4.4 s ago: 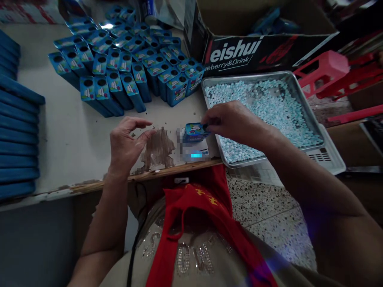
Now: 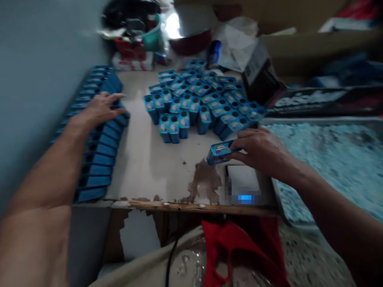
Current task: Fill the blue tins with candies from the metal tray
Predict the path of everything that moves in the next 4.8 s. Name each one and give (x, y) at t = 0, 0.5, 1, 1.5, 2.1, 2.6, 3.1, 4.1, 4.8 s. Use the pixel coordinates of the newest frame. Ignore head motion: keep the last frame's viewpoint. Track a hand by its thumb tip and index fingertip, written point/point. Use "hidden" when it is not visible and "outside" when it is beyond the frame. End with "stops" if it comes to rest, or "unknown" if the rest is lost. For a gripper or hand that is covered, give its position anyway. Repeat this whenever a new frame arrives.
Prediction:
blue candy tin: (119, 111) (156, 120) stops
blue candy tin: (221, 152) (266, 174) (263, 172) (263, 172) (263, 172) (263, 172) (263, 172) (256, 173) (244, 164)
right hand: (228, 152)/(231, 154) (270, 177)/(270, 175) (297, 167)/(297, 168) (335, 169)/(335, 170) (291, 176)/(294, 177) (280, 174)/(274, 172) (279, 172)/(274, 172) (259, 170)/(255, 170) (280, 181)/(280, 160)

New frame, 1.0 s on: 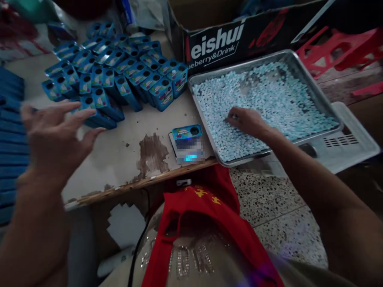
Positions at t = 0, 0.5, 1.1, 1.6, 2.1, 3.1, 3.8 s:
left hand: (104, 132)/(98, 116) (157, 143)/(155, 134) (155, 135)/(152, 127) (152, 136)/(148, 120) (154, 135)/(149, 124) (153, 133)/(149, 126) (150, 132)/(145, 127)
right hand: (226, 121)/(227, 122) (246, 113)/(242, 113) (203, 130)/(206, 130) (195, 131)/(192, 131) (190, 129)/(189, 131) (180, 133)/(179, 136) (216, 138)/(213, 120)

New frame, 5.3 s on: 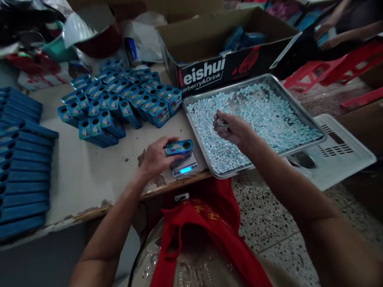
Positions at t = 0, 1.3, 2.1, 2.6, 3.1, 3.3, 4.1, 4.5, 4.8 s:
handful of pale blue candies: (221, 123) (234, 136) (199, 138) (189, 142) (191, 145) (192, 146) hidden hidden hidden
left hand: (185, 156)/(175, 139) (183, 154)/(176, 144) (161, 140)/(156, 133) stops
right hand: (208, 111)/(216, 119) (225, 130)/(226, 125) (191, 139)/(196, 135) (186, 147)/(189, 141) (190, 148)/(188, 148) (187, 146)/(188, 143) (226, 152)/(222, 139) (222, 140)/(221, 139) (209, 141)/(208, 141)

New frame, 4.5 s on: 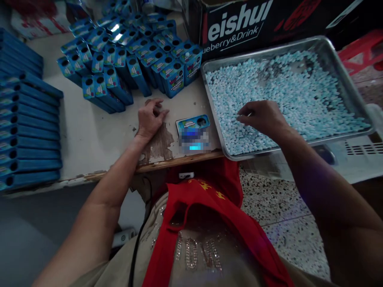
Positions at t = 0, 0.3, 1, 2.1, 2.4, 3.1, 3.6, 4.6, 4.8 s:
blue candy tin: (194, 124) (194, 124) (196, 129) hidden hidden hidden (43, 74) stops
blue candy tin: (173, 78) (173, 78) (173, 78) (200, 122) (190, 124) (191, 123) (191, 123) (232, 93) (235, 94)
handful of pale blue candies: hidden hidden hidden hidden hidden hidden (260, 114) (266, 76) (269, 78)
left hand: (167, 112)/(163, 105) (167, 112)/(162, 105) (199, 140)/(204, 126) unknown
right hand: (238, 119)/(237, 117) (225, 116)/(223, 116) (210, 101)/(206, 106) (204, 126)/(202, 128) (196, 131)/(194, 130) (244, 122)/(244, 110) (257, 100)/(262, 107) (294, 5)/(264, 61) outside/(274, 59)

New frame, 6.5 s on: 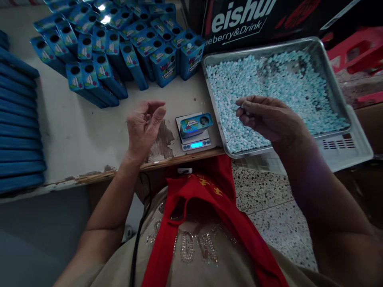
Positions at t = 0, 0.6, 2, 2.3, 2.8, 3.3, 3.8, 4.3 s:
blue candy tin: (196, 124) (195, 123) (235, 95) (229, 95) (193, 116) (196, 119) stops
left hand: (166, 109)/(164, 106) (196, 136)/(185, 119) (219, 100)/(236, 97) (214, 100)/(221, 90) (193, 127)/(183, 114) (182, 123)/(167, 106) (171, 121)/(160, 110) (171, 125)/(163, 115)
right hand: (235, 101)/(239, 104) (245, 102)/(246, 103) (241, 93)/(239, 97) (239, 99)/(236, 100) (229, 109)/(229, 109) (215, 120)/(219, 119) (209, 122)/(218, 121) (205, 120)/(216, 119)

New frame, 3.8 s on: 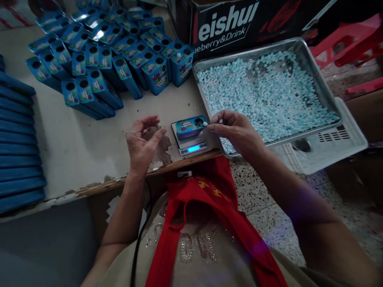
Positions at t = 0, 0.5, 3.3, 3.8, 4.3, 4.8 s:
blue candy tin: (103, 85) (103, 85) (188, 117) (192, 117) stops
handful of pale blue candies: hidden hidden hidden hidden (247, 110) (264, 104)
right hand: (204, 127)/(212, 125) (200, 126)/(210, 123) (194, 122)/(194, 121) (245, 122)/(260, 101) (244, 109)/(244, 112) (263, 97)/(263, 102)

